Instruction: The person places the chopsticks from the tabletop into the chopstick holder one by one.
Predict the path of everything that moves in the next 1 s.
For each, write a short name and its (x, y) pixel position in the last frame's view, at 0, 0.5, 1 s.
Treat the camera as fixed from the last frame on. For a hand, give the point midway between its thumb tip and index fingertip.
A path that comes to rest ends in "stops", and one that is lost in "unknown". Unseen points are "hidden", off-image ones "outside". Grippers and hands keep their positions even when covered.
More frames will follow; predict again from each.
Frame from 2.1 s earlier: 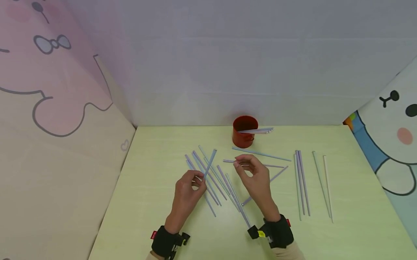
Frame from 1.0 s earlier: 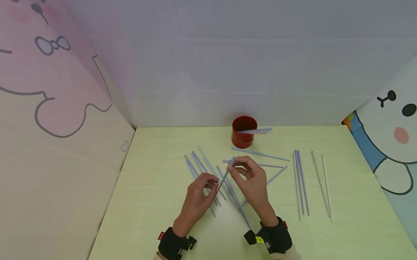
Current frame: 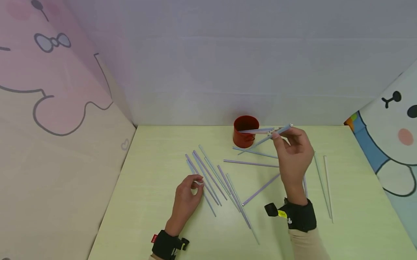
light blue chopstick: (265, 139) (285, 121) (279, 121)
right hand: (277, 134) (299, 119) (292, 119)

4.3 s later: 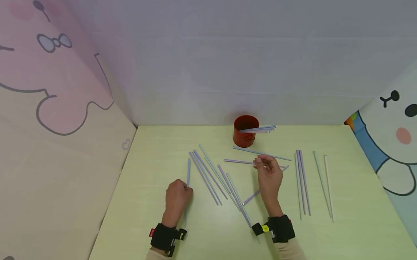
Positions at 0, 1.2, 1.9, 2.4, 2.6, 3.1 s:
light blue chopstick: (188, 191) (212, 184) (220, 184) (222, 182) (228, 178) (243, 165)
left hand: (184, 192) (210, 185) (217, 187) (218, 188) (217, 188) (211, 186)
right hand: (257, 158) (229, 168) (227, 168) (231, 166) (237, 162) (254, 152)

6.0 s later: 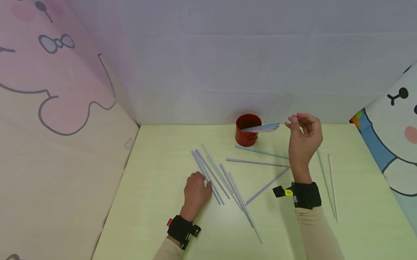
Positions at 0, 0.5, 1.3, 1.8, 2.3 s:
lavender chopstick: (206, 178) (202, 179) (191, 182) (196, 179) (208, 173)
left hand: (207, 183) (200, 183) (189, 189) (193, 186) (205, 180)
right hand: (295, 117) (298, 131) (288, 143) (281, 146) (271, 149)

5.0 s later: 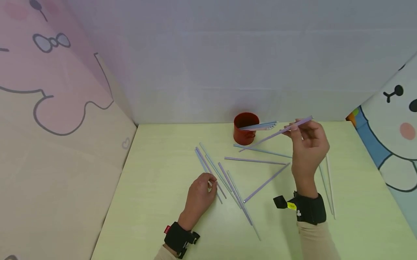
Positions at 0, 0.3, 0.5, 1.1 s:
lavender chopstick: (276, 134) (283, 123) (289, 116) (277, 121)
right hand: (293, 125) (301, 114) (305, 109) (292, 116)

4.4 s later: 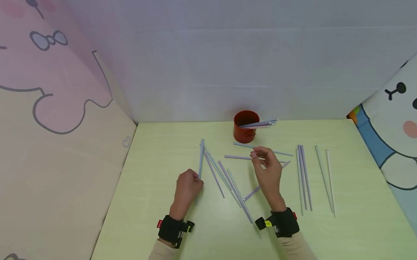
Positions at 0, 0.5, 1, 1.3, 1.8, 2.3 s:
light blue chopstick: (200, 173) (214, 172) (229, 170) (232, 172) (234, 172) (248, 161)
left hand: (196, 180) (209, 181) (222, 180) (225, 181) (227, 181) (220, 180)
right hand: (253, 153) (250, 154) (244, 154) (245, 154) (247, 154) (263, 146)

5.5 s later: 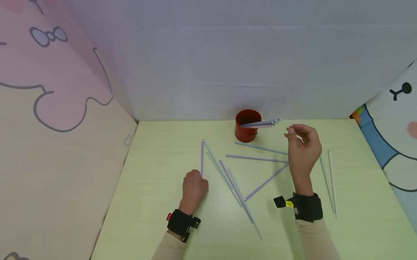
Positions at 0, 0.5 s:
right hand: (291, 128) (279, 141)

